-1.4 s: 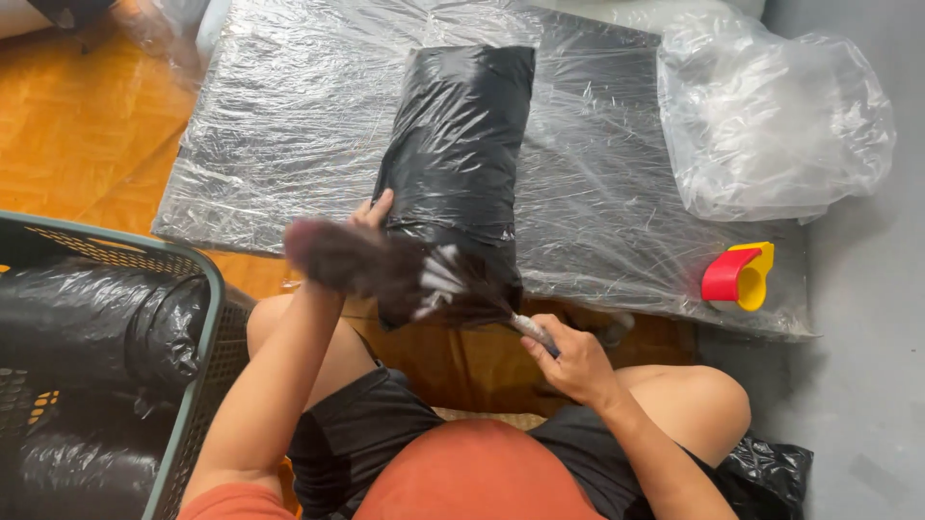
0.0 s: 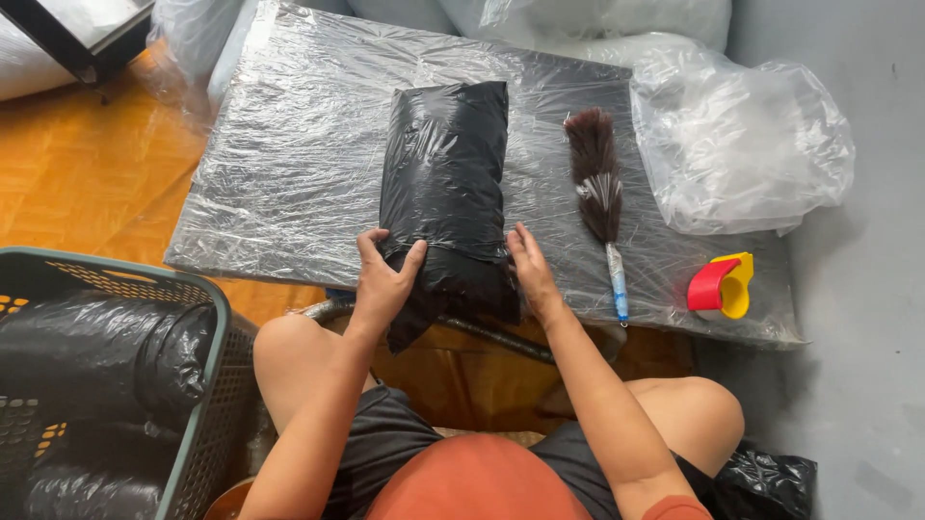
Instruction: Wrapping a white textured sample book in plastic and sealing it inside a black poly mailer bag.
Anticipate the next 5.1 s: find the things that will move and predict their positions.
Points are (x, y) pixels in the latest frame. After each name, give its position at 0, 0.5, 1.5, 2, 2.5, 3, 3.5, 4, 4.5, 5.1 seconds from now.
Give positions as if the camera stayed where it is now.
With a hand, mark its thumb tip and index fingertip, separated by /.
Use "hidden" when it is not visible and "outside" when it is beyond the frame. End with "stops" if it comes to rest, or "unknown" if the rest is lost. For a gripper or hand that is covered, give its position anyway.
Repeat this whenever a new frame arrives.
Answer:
black poly mailer package: (448, 209) (486, 225) (447, 229) (445, 231) (435, 233) (425, 235) (422, 237) (434, 234) (495, 223) (443, 227)
brown feather duster: (601, 199) (601, 199) (599, 182) (554, 175) (583, 197) (545, 216) (509, 256) (545, 165) (590, 146) (554, 214)
left hand: (424, 245)/(385, 237) (430, 271)/(447, 275) (434, 285)/(410, 237) (427, 287)/(408, 258) (387, 225)/(358, 216) (392, 230)/(383, 231) (382, 251)/(368, 248) (392, 258)/(392, 259) (457, 260)/(439, 211) (441, 300)/(427, 261)
right hand: (514, 236)/(518, 227) (486, 261)/(502, 213) (616, 267)/(627, 260) (582, 283)/(581, 258) (610, 276)/(618, 261) (563, 309)/(556, 311) (522, 337)/(506, 352) (505, 257)/(508, 272) (543, 266)/(551, 268) (548, 317)/(539, 336)

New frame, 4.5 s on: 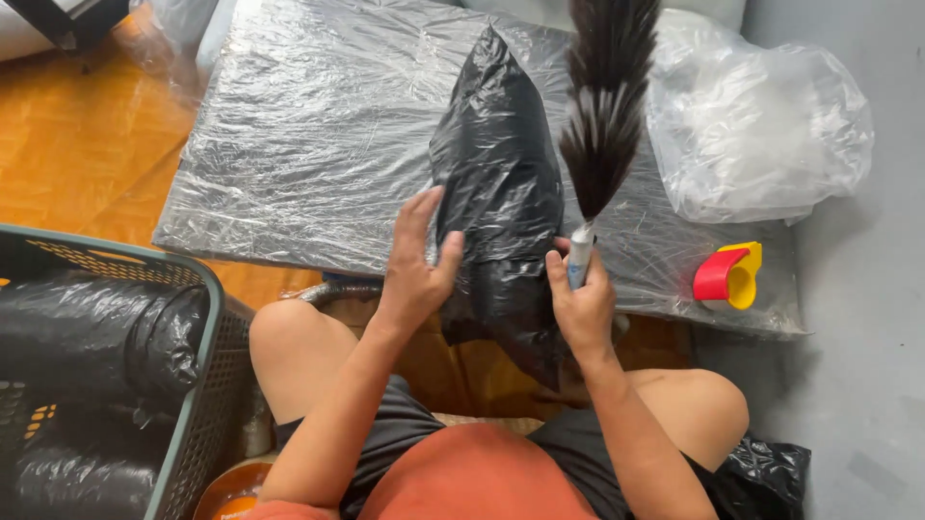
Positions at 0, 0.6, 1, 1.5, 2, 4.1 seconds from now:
black poly mailer package: (500, 205) (445, 209) (407, 226) (394, 228) (372, 231) hidden
brown feather duster: (603, 123) (561, 195) (521, 192) (468, 214) (438, 190) (600, 188)
left hand: (460, 244)/(441, 192) (444, 286)/(429, 246) (381, 260)/(366, 265) (372, 251)/(325, 238) (352, 266)/(334, 253) (129, 334)/(134, 330)
right hand: (549, 250)/(557, 251) (553, 302)/(543, 320) (538, 301)/(522, 312) (504, 303)/(491, 315) (494, 288)/(484, 297) (623, 303)/(639, 285)

